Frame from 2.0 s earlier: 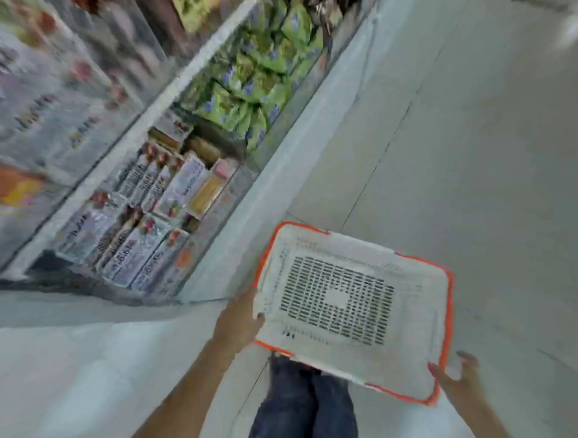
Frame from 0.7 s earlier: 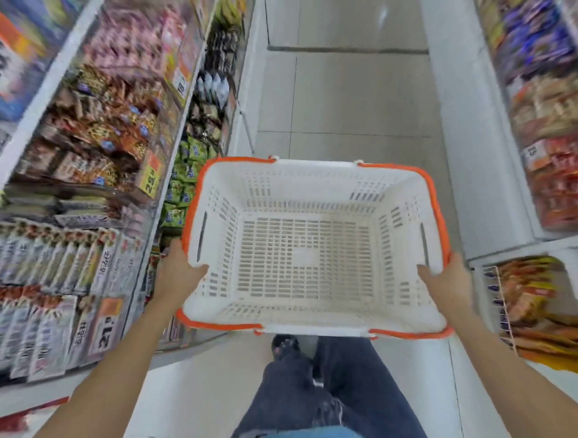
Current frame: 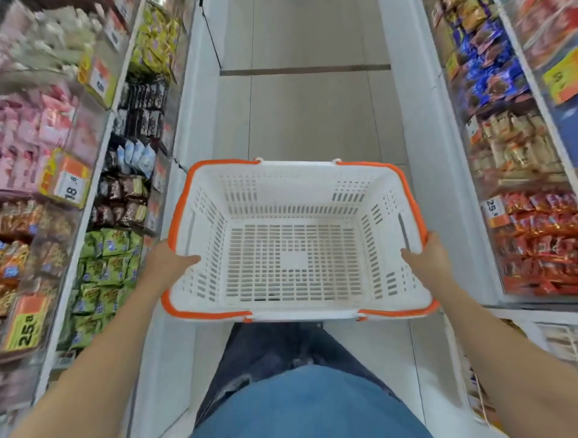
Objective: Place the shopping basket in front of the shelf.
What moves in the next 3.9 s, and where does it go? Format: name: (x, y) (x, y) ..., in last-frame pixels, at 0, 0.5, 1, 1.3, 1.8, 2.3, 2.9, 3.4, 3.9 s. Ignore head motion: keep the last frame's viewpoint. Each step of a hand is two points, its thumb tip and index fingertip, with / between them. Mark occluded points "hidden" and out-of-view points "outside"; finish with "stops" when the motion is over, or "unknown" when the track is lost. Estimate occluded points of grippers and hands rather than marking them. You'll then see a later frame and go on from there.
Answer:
white basket with orange handles: (296, 244) (319, 82) outside outside outside outside outside outside outside
left hand: (202, 254)/(189, 243) (240, 86)/(230, 83) outside outside outside outside outside outside outside
right hand: (404, 249)/(418, 242) (412, 90)/(422, 84) outside outside outside outside outside outside outside

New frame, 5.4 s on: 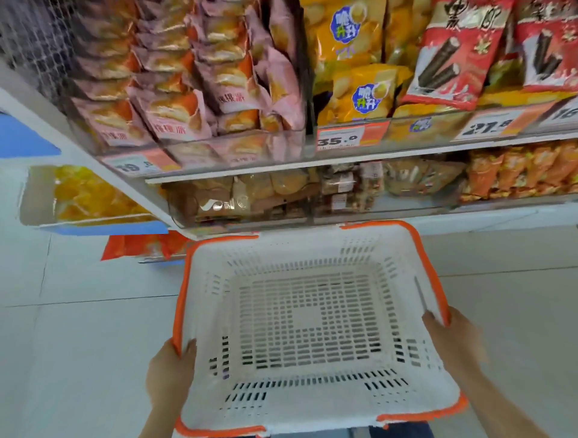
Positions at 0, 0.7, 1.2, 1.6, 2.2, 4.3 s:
white basket with orange handles: (309, 325) (307, 296) (306, 289) (298, 289) (272, 293) (362, 256)
left hand: (190, 340)/(184, 357) (238, 303)/(236, 310) (235, 302)/(233, 307) (229, 306)/(226, 309) (194, 318)/(192, 323) (265, 306)/(261, 299)
right hand: (429, 314)/(432, 325) (373, 291)/(374, 298) (370, 287)/(371, 293) (363, 295)/(365, 293) (339, 292)/(339, 294) (509, 306)/(521, 307)

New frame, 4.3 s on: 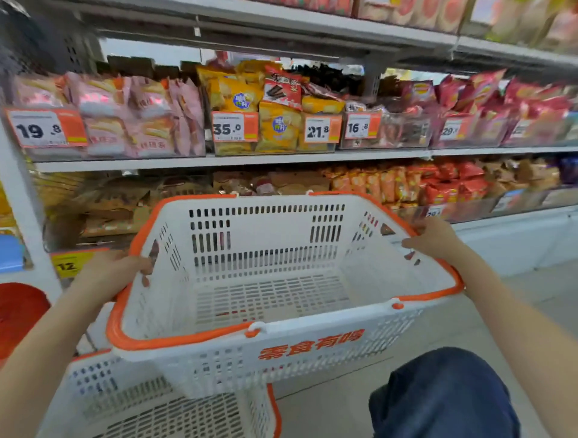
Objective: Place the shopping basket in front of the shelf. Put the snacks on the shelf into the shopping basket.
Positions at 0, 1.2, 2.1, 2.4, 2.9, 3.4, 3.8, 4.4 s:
white basket with orange handles: (280, 284) (356, 370) (346, 382) (350, 364) (350, 337) stops
white basket with orange handles: (163, 411) (163, 411) (163, 411) (163, 411) (163, 411) (192, 407) (206, 396) (179, 364)
left hand: (149, 265)/(145, 268) (283, 361)/(274, 366) (285, 367)/(267, 371) (285, 365)/(261, 361) outside/(58, 427) outside (88, 426)/(80, 415) (111, 269)/(120, 258)
right hand: (403, 245)/(413, 245) (437, 310)/(439, 303) (421, 322)/(423, 309) (375, 309)/(365, 302) (252, 335)/(256, 315) (289, 363)/(290, 351) (286, 351)/(287, 319) (195, 208)/(189, 202)

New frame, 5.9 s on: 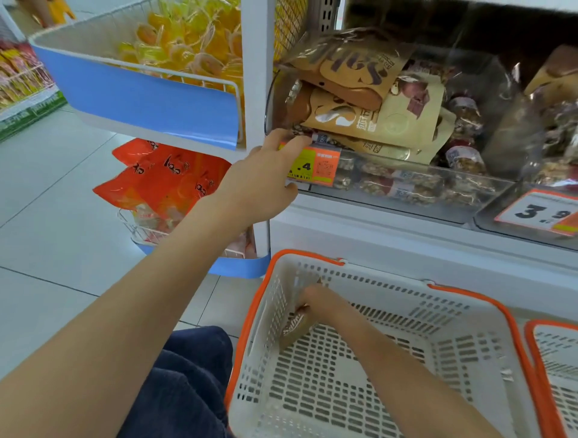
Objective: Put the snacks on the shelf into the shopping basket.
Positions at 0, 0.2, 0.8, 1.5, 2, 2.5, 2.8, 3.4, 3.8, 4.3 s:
brown Sable snack pouch: (298, 321) (300, 318) (313, 352) stops
brown Sable snack pouch: (348, 65) (348, 65) (339, 67) (346, 68) (361, 114) outside (335, 410) (332, 376) (309, 372) (306, 390)
brown Sable snack pouch: (379, 113) (379, 113) (379, 113) (410, 103) (371, 135) (364, 435) (320, 401) (276, 377) (281, 380) (282, 376)
left hand: (294, 180)/(308, 133) (279, 173)/(296, 129) (284, 170)/(293, 137) (284, 155)/(292, 131) (392, 146)/(386, 137) (365, 352)/(363, 356) (328, 372)/(325, 374) (271, 361)/(277, 363) (268, 397)/(269, 394) (263, 353)/(269, 335)
right hand: (301, 311)/(303, 319) (312, 289)/(295, 288) (344, 140)/(343, 83) (342, 78)/(337, 64) (423, 134)/(419, 133) (366, 370)/(382, 381) (330, 383)/(333, 386) (339, 354)/(347, 367) (303, 365)/(309, 364) (325, 369)/(321, 359)

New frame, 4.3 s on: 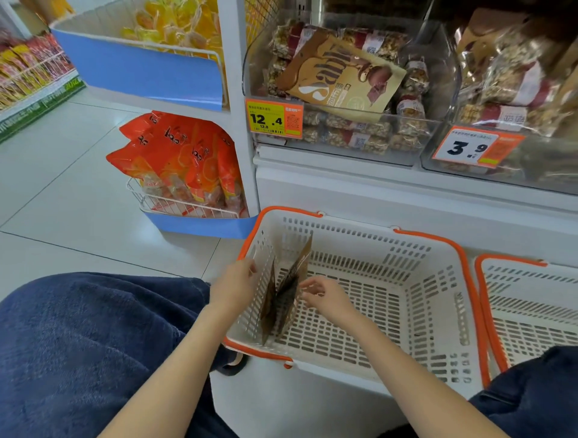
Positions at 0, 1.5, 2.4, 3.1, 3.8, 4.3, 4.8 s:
brown Sable snack pouch: (268, 303) (268, 303) (267, 298) (272, 300) (275, 297) (278, 287) (278, 287)
brown Sable snack pouch: (341, 77) (341, 58) (326, 235) (339, 279) (311, 278) stops
left hand: (251, 278)/(256, 266) (247, 255)/(254, 258) (268, 293)/(265, 278) (267, 286)/(278, 264) (272, 281)/(275, 259) (267, 236)/(275, 224) (320, 135)/(332, 94)
right hand: (302, 291)/(299, 284) (391, 22)/(394, 25) (347, 214)/(346, 219) (359, 267)/(356, 273) (311, 309)/(312, 290) (345, 242)/(345, 230) (548, 81)/(564, 62)

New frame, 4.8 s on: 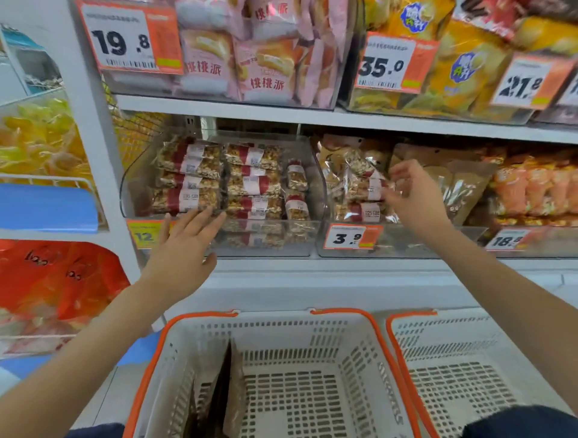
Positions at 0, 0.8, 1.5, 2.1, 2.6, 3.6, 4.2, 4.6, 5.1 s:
brown Sable snack pouch: (237, 393) (237, 393) (237, 393) (237, 393) (237, 393) (319, 410) (323, 409) (309, 396) (240, 408)
pair of brown Sable snack pouches: (452, 185) (430, 190) (413, 178) (174, 366) (183, 368) (224, 398) (232, 388) (217, 358) (185, 402)
left hand: (215, 246)/(221, 207) (224, 244)/(224, 215) (260, 256)/(244, 206) (170, 342)/(156, 354) (158, 369)/(148, 392) (201, 388)/(200, 393) (212, 414)/(211, 424) (188, 373)/(198, 372) outside
right hand: (384, 187)/(389, 174) (436, 157)/(438, 162) (467, 111)/(450, 112) (190, 326)/(176, 326) (188, 347)/(164, 351) (330, 410)/(328, 404) (312, 406)/(323, 406) (289, 415)/(303, 410) (214, 428)/(211, 431)

